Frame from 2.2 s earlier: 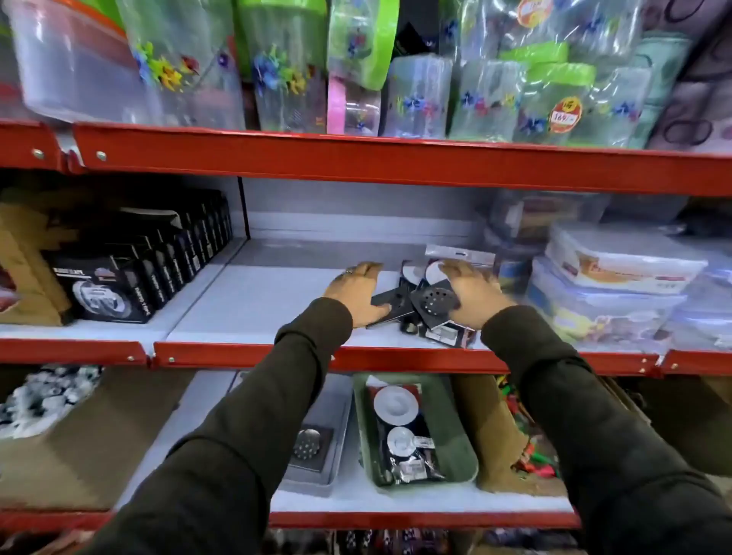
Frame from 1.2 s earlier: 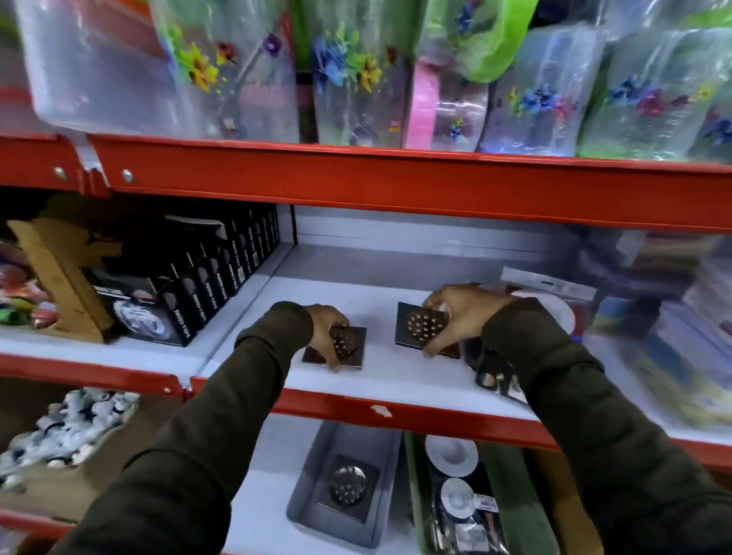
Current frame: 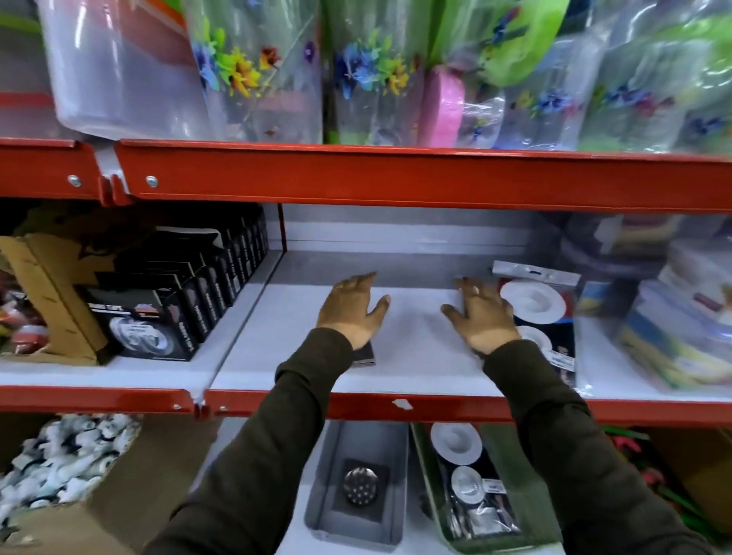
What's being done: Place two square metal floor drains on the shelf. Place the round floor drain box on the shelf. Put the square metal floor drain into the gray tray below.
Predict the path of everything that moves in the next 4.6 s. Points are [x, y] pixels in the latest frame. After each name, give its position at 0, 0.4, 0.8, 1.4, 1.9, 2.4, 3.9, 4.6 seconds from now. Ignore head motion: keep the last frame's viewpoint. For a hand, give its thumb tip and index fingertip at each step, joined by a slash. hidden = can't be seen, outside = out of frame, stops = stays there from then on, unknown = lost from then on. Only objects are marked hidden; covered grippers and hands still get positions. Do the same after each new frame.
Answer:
square metal floor drain: [363, 354] [363, 354] [363, 354] [363, 354] [363, 354] [337, 343] [346, 345] [373, 487]
black pack of round white drains: [540, 323] [526, 323] [511, 329] stops
left hand: [386, 296]/[372, 272] [492, 341]/[478, 331] [483, 353]/[468, 345] [493, 360]/[471, 355] [339, 338]/[328, 323] [306, 355]/[303, 319] [302, 353]/[282, 306] [303, 356]/[289, 308]
right hand: [446, 304]/[459, 280] [551, 346]/[569, 324] [542, 349]/[548, 329] [554, 348]/[549, 327] [401, 345]/[401, 308] [341, 368]/[333, 316] [326, 365]/[340, 313] [342, 531]/[341, 464]

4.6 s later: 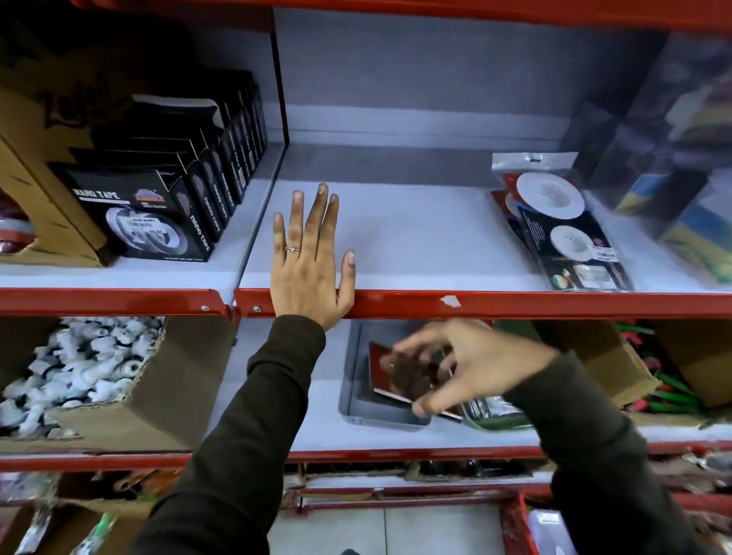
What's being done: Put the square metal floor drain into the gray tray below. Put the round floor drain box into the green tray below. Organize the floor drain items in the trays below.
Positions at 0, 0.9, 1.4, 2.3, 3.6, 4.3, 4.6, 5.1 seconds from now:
square metal floor drain: [409, 378] [386, 378] [375, 373] [375, 373] [375, 373] [375, 373] [372, 373] [379, 383]
black pack of round white drains: [563, 227] [563, 227] [575, 224] [553, 430] [639, 432] hidden hidden hidden
black pack of round white drains: [511, 217] [511, 217] [511, 217] [511, 217] [555, 306] [498, 371] [501, 370] [510, 377]
left hand: [345, 250]/[326, 195] [358, 251]/[342, 207] [575, 251]/[535, 240] [538, 492]/[542, 482] [592, 380]/[605, 367] [513, 422]/[494, 410] [449, 375]/[432, 371] [368, 370]/[361, 379]
right hand: [415, 416]/[394, 357] [399, 372]/[402, 352] [621, 258]/[640, 241] [626, 493]/[591, 465] [700, 384]/[653, 349] [582, 405]/[569, 394] [557, 375]/[553, 355] [408, 392]/[399, 378]

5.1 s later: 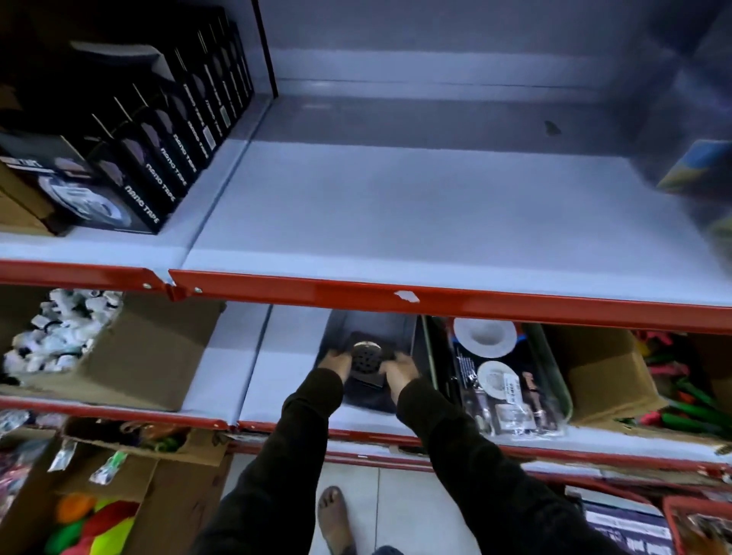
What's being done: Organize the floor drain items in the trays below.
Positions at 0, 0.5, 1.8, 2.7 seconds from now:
black pack of round white drains: [498, 373] [498, 373] [492, 368] [485, 361]
left hand: [345, 352]/[341, 359] [358, 372]/[356, 330] [474, 390]/[457, 382] [466, 342]/[447, 324]
right hand: [382, 379]/[377, 363] [365, 381]/[380, 333] [517, 388]/[523, 370] [516, 311]/[513, 310]

